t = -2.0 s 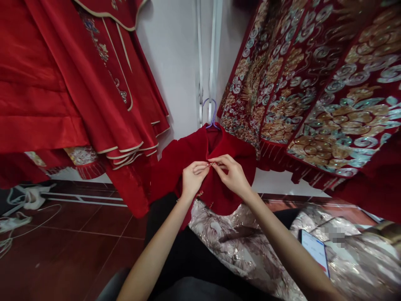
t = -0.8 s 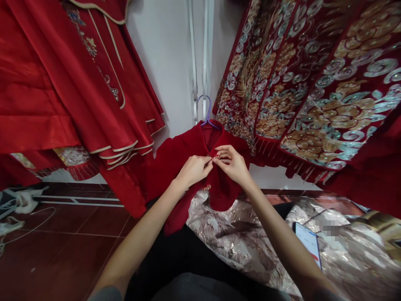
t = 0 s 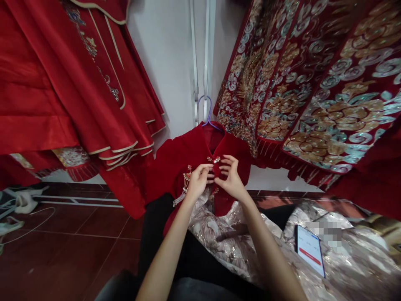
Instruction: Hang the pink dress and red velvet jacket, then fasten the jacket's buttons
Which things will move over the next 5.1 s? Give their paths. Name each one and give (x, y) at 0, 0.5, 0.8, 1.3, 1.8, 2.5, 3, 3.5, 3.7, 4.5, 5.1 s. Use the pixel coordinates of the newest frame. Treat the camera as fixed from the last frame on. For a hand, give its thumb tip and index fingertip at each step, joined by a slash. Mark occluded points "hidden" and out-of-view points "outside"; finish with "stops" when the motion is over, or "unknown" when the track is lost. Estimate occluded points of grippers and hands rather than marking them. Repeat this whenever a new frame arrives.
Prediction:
left hand: (209, 167)/(213, 166) (206, 165)/(217, 170) (198, 182)/(203, 189) (200, 183)/(194, 178) (197, 179)/(193, 171) (195, 175)/(192, 171) (193, 175)/(192, 173) (201, 195)/(202, 191) (201, 198)/(198, 193) (196, 198)/(197, 196) (194, 199)/(196, 196)
right hand: (214, 177)/(222, 157) (224, 182)/(225, 176) (205, 192)/(206, 189) (201, 187)/(203, 181) (201, 173)/(199, 170) (197, 171)/(195, 168) (197, 171)/(194, 169) (211, 194)/(211, 188) (206, 200)/(209, 191) (201, 194)/(200, 194) (198, 193)/(195, 193)

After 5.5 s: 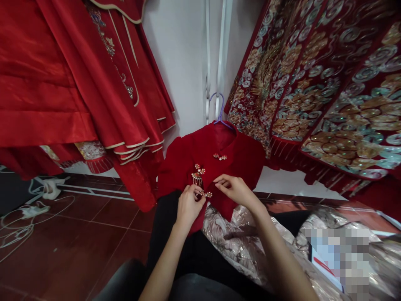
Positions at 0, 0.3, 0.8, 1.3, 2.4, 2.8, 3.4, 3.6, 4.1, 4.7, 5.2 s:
left hand: (203, 197)/(203, 192) (205, 197)/(204, 194) (205, 196)/(204, 196) (206, 197)/(204, 196) (207, 197)/(204, 196) (203, 171)/(204, 170) (206, 162)/(212, 164) (198, 169)/(205, 167) (203, 171)/(204, 168) (219, 163)/(222, 159) (222, 155)/(220, 155)
right hand: (217, 186)/(214, 184) (217, 199)/(215, 197) (212, 198)/(213, 197) (212, 198)/(213, 197) (214, 197)/(212, 197) (223, 203)/(223, 203) (223, 202)/(224, 201) (224, 202)/(224, 202) (221, 203)/(223, 202) (225, 206)/(225, 205) (233, 196)/(229, 193)

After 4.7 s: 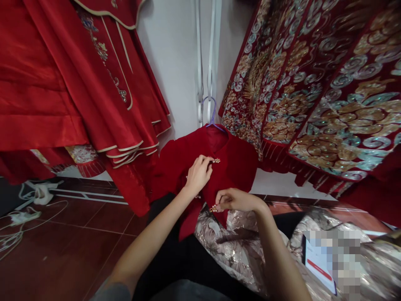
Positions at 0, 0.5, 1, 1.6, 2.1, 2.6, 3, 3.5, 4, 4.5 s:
red velvet jacket: (204, 167) (206, 167) (207, 167) (204, 167) (206, 167) (205, 167) (202, 155) (173, 178) (164, 182) (167, 194)
pink brocade dress: (242, 247) (242, 247) (242, 247) (242, 247) (242, 247) (242, 247) (242, 247) (242, 247) (226, 229) (226, 227)
left hand: (212, 166)/(215, 162) (214, 158)/(212, 157) (216, 160)/(217, 161) (214, 161)/(213, 160) (217, 161)/(217, 160) (219, 162)/(213, 156) unknown
right hand: (216, 209)/(217, 208) (225, 198)/(221, 196) (227, 193)/(224, 191) (225, 182)/(223, 180) (226, 181)/(224, 179) (227, 171)/(225, 165) (214, 154)/(230, 150) (231, 151)/(243, 145) (231, 144)/(243, 142) (239, 152)/(243, 156)

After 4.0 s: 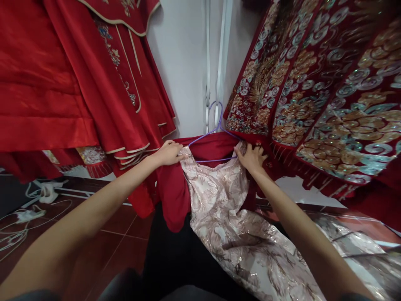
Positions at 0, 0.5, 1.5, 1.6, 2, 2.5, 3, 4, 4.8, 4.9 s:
red velvet jacket: (175, 184) (179, 196) stops
left hand: (188, 155)/(182, 154) (182, 150)/(180, 153) (181, 145)/(183, 145) (178, 147)/(178, 148) (172, 161)/(171, 166) (187, 150)/(188, 152) (187, 149)/(188, 152) (186, 149)/(186, 152) (189, 152)/(190, 154) (187, 156)/(186, 158)
right hand: (237, 147)/(248, 145) (245, 155)/(249, 160) (256, 148)/(253, 149) (258, 146)/(257, 148) (267, 167)/(266, 168) (260, 179)/(258, 180) (286, 176)/(284, 177) (296, 175)/(295, 173) (256, 148)/(254, 148) (254, 149)/(254, 148)

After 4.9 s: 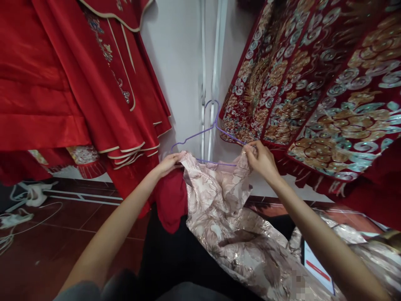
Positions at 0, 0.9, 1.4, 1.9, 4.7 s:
pink brocade dress: (234, 230) (233, 229) (235, 229) (236, 226) (231, 222)
left hand: (183, 155)/(182, 157) (167, 159)/(167, 157) (170, 152)/(169, 150) (182, 142)/(182, 140) (179, 162)/(179, 166)
right hand: (247, 147)/(247, 147) (247, 145)/(248, 145) (248, 145)/(248, 145) (247, 145)/(247, 145) (239, 161)/(241, 160)

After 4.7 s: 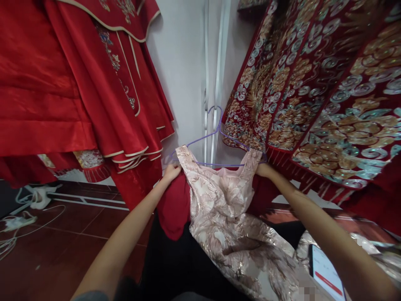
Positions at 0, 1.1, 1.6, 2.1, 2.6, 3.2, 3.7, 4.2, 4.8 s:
red velvet jacket: (175, 203) (175, 195) (177, 186) (175, 185) (213, 171) (209, 172) stops
left hand: (182, 166)/(182, 170) (179, 163)/(178, 164) (169, 142)/(170, 144) (174, 143)/(169, 145) (208, 169)/(208, 169) (213, 178)/(211, 172) (219, 175)/(219, 171) (222, 174)/(221, 173) (220, 175)/(221, 176)
right hand: (242, 165)/(244, 164) (262, 156)/(257, 155) (260, 161)/(258, 159) (249, 153)/(252, 154) (215, 175)/(215, 175) (222, 175)/(222, 169) (224, 169)/(222, 166) (224, 172)/(231, 159) (221, 173)/(225, 160)

